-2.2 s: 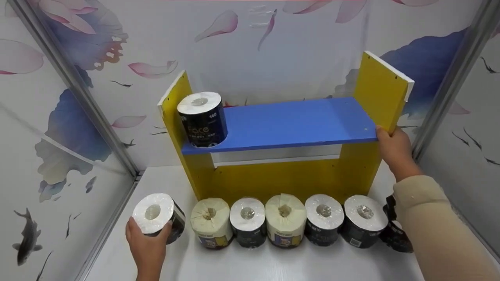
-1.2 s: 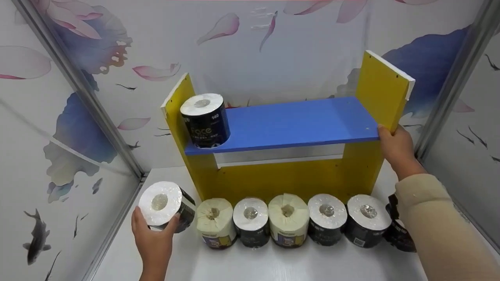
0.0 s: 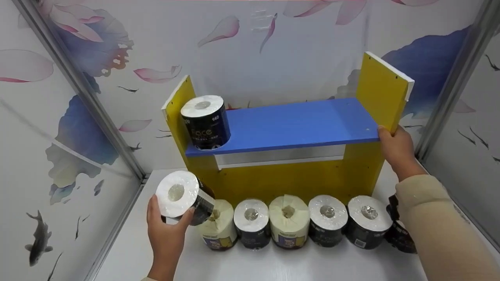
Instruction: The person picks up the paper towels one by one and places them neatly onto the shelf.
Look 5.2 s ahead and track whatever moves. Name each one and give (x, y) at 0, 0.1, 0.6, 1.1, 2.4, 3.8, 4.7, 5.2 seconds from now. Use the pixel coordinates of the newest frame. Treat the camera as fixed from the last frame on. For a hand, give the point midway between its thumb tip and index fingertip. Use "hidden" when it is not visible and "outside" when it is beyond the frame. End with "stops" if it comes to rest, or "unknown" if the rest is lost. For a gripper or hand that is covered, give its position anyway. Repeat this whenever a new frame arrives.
black-wrapped paper roll: (184, 198) (186, 197) (193, 188) (202, 176) (226, 141) (238, 124) (244, 118) (246, 118)

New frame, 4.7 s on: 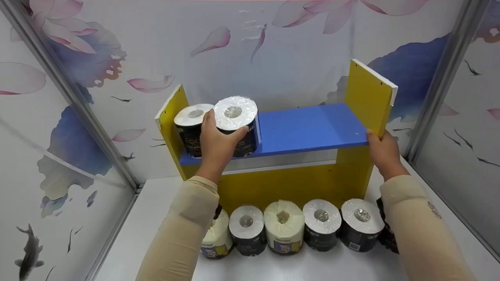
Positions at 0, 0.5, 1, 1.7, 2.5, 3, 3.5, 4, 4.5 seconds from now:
left hand: (233, 118) (236, 117) (239, 115) (238, 113) (237, 113) (238, 113) (237, 113) (236, 117) (237, 130)

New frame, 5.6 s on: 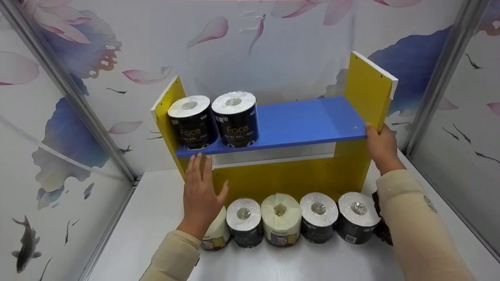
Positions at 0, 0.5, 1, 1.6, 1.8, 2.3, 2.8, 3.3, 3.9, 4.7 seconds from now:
cream-wrapped paper roll: (216, 230) (216, 230) (216, 230) (216, 230) (216, 230) (210, 223) stops
left hand: (223, 169) (218, 183) (212, 199) (211, 211) (211, 214) (207, 217) (205, 221) stops

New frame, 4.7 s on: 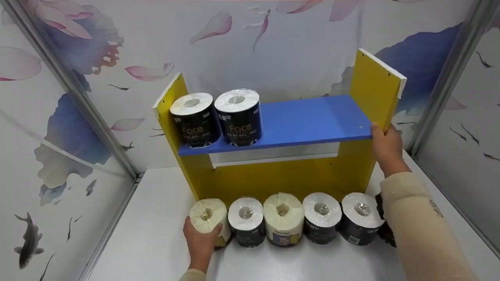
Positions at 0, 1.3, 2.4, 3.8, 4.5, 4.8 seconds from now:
cream-wrapped paper roll: (210, 223) (204, 225) (201, 223) (205, 214) (219, 208) (227, 205)
left hand: (208, 220) (201, 222) (196, 221) (202, 211) (215, 206) (219, 203)

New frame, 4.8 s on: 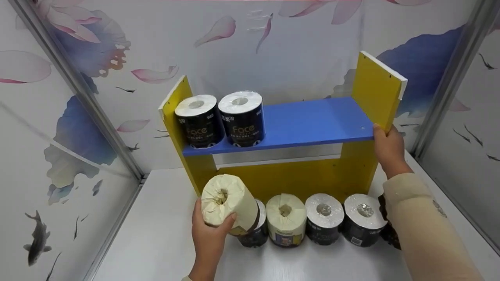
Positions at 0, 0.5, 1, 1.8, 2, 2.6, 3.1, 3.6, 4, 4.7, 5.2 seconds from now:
cream-wrapped paper roll: (230, 205) (240, 197) (253, 187) (269, 166) (271, 160) (281, 144) (286, 129) (286, 121) (289, 116) (288, 112) (290, 111)
left hand: (222, 203) (232, 196) (244, 187) (260, 165) (262, 161) (271, 144) (277, 128) (282, 119) (282, 112) (283, 107) (286, 105)

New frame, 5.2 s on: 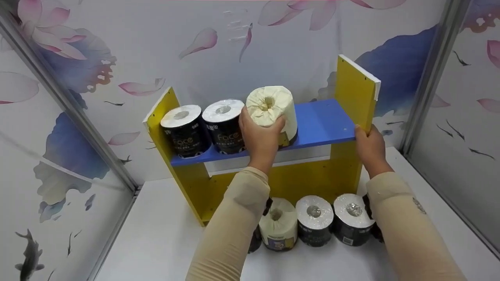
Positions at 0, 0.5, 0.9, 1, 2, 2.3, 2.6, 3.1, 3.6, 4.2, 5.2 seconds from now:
left hand: (267, 111) (272, 108) (272, 106) (272, 105) (272, 105) (271, 104) (271, 103) (273, 102) (274, 105) (283, 109) (280, 136)

